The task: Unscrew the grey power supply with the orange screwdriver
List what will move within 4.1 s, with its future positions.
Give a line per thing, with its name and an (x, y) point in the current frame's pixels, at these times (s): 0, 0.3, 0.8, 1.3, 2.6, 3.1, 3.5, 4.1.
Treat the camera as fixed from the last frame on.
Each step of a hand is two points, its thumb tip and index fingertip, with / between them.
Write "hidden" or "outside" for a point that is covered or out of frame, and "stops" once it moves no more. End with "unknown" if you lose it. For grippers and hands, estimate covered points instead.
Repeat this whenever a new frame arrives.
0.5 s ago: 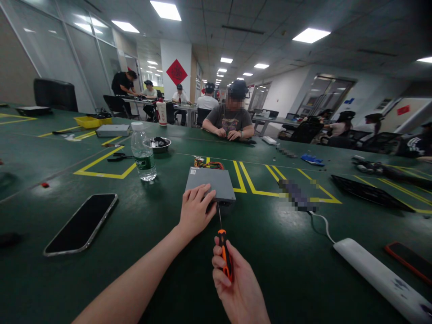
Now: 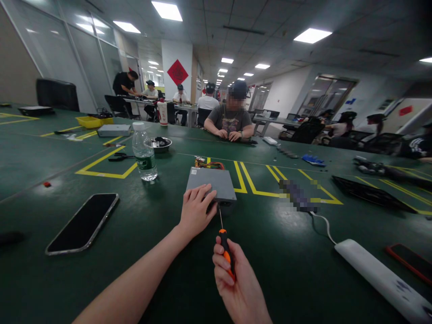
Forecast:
orange and black screwdriver: (225, 242) (225, 242) (238, 246) (240, 245) (244, 244) (242, 243) (242, 243) (245, 242)
right hand: (227, 241)/(220, 238) (228, 242)/(220, 238) (241, 247)/(234, 245) (241, 242)/(234, 244) (234, 259)/(243, 237) (238, 261)/(240, 242) (241, 261)/(245, 245) (242, 264)/(241, 245)

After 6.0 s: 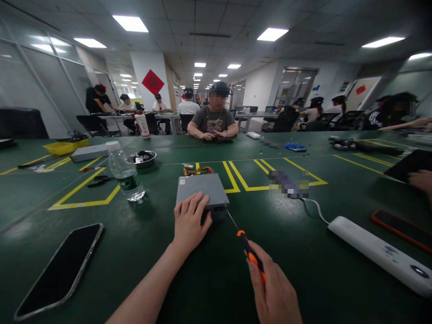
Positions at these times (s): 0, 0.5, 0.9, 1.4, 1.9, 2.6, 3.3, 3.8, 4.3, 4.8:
orange and black screwdriver: (246, 244) (246, 244) (247, 245) (240, 247) (245, 246) (243, 246) (233, 248) (232, 246) (232, 245) (225, 246)
right hand: (248, 267)/(248, 243) (250, 267)/(247, 245) (253, 265)/(249, 245) (243, 271)/(239, 249) (250, 267)/(247, 246) (244, 267)/(245, 246) (239, 265)/(236, 248) (238, 263)/(235, 246) (238, 262)/(235, 245) (230, 268)/(224, 253)

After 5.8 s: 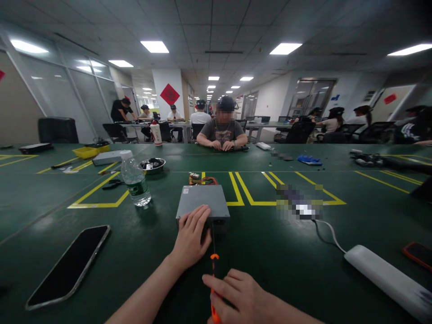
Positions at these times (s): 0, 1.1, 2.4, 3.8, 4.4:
right hand: (211, 319)/(213, 302) (221, 301)/(212, 296) (231, 300)/(219, 299) outside/(215, 303) outside/(207, 299)

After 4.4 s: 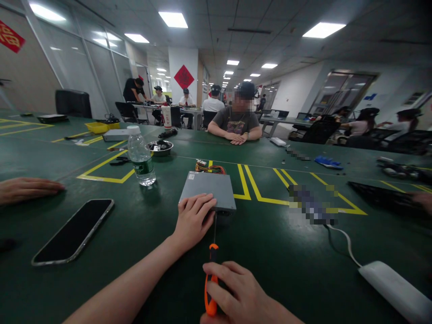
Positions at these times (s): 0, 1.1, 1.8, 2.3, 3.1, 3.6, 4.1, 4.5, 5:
orange and black screwdriver: (213, 257) (215, 260) (235, 258) (239, 257) (236, 260) (238, 258) (237, 259) (234, 260) (233, 259)
right hand: (206, 323)/(204, 289) (205, 322)/(203, 287) (232, 313)/(227, 290) (245, 310)/(233, 288) (236, 319)/(234, 291) (239, 318)/(232, 287) (234, 319)/(234, 289) outside/(229, 289) (233, 323)/(229, 292)

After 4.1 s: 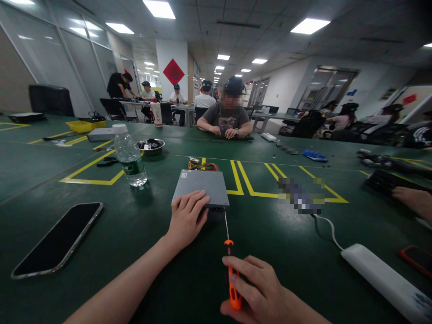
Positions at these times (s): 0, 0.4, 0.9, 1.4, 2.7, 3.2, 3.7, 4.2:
orange and black screwdriver: (230, 254) (227, 254) (227, 253) (226, 255) (225, 255) (226, 254) (219, 258) (219, 254)
right hand: (229, 311)/(228, 282) (227, 318)/(223, 283) (228, 316)/(223, 286) (223, 309)/(223, 290) (224, 314)/(219, 283) (225, 312)/(223, 285) (225, 314)/(222, 288) (224, 305)/(221, 283)

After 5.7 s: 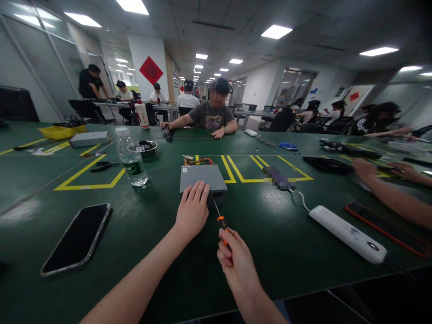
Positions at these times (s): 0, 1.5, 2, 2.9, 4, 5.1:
orange and black screwdriver: (223, 228) (215, 228) (220, 228) (219, 229) (234, 227) (240, 221)
left hand: (206, 203)/(211, 186) (204, 202)/(211, 186) (208, 196)/(211, 187) stops
right hand: (220, 227)/(223, 230) (216, 227)/(211, 227) (221, 227)/(216, 227) (221, 223)/(215, 224) (233, 220)/(231, 224) (242, 229)/(237, 213)

